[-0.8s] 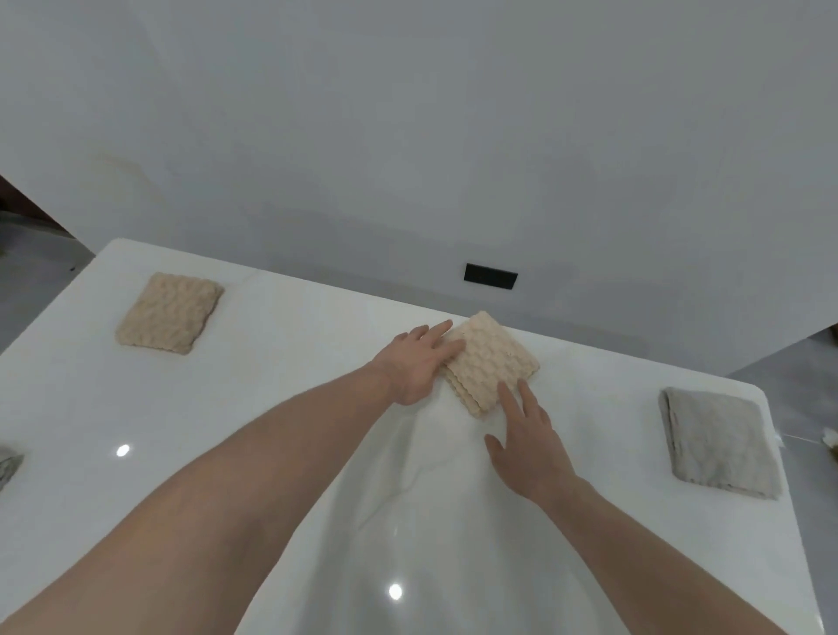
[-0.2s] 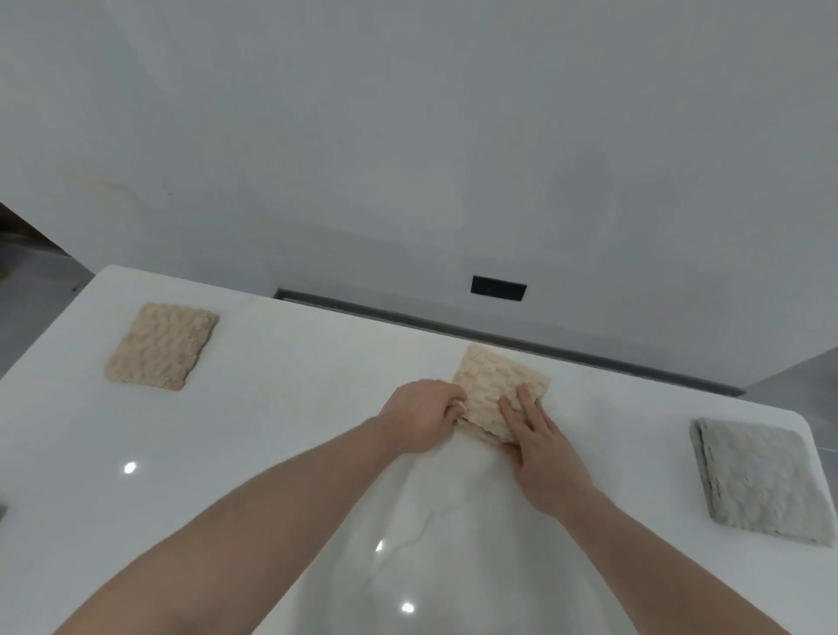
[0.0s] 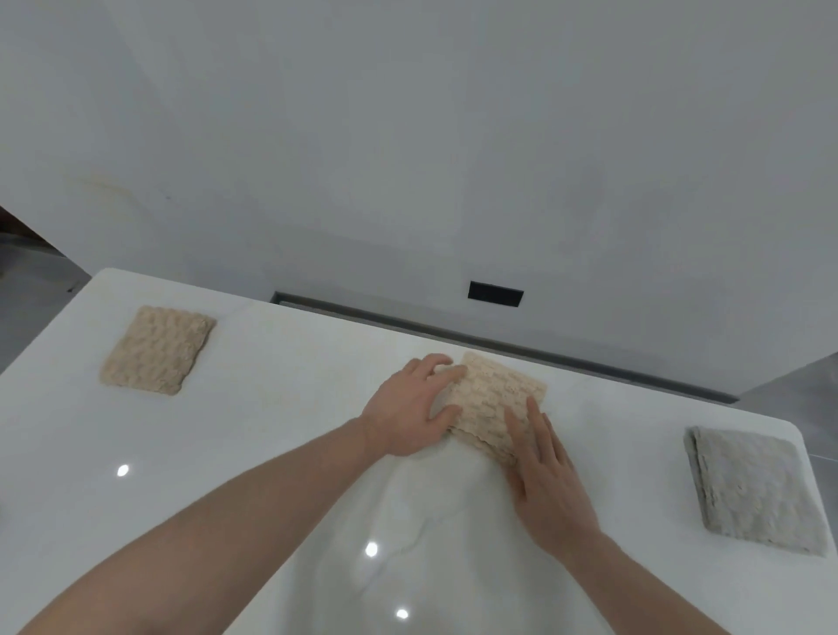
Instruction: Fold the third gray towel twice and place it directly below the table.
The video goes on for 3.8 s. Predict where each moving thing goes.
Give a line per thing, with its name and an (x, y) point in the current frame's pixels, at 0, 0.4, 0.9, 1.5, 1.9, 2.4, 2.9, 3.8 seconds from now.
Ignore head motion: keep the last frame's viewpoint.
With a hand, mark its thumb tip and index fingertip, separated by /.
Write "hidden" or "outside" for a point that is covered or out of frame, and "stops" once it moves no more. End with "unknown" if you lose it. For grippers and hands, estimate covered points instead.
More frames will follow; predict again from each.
folded light beige textured towel: (494, 403) (498, 404) (500, 416) (507, 425) (507, 403) (512, 403) (514, 403) (520, 444)
left hand: (457, 402)/(465, 368) (459, 415)/(475, 376) (472, 439)/(474, 396) (477, 446)/(480, 400) (480, 423)/(481, 380) (475, 443)/(486, 391) (474, 438)/(480, 390) outside
right hand: (513, 464)/(513, 409) (505, 450)/(515, 405) (546, 457)/(519, 404) (515, 464)/(534, 416) (516, 435)/(531, 390) (518, 458)/(528, 405) (514, 449)/(521, 400) outside

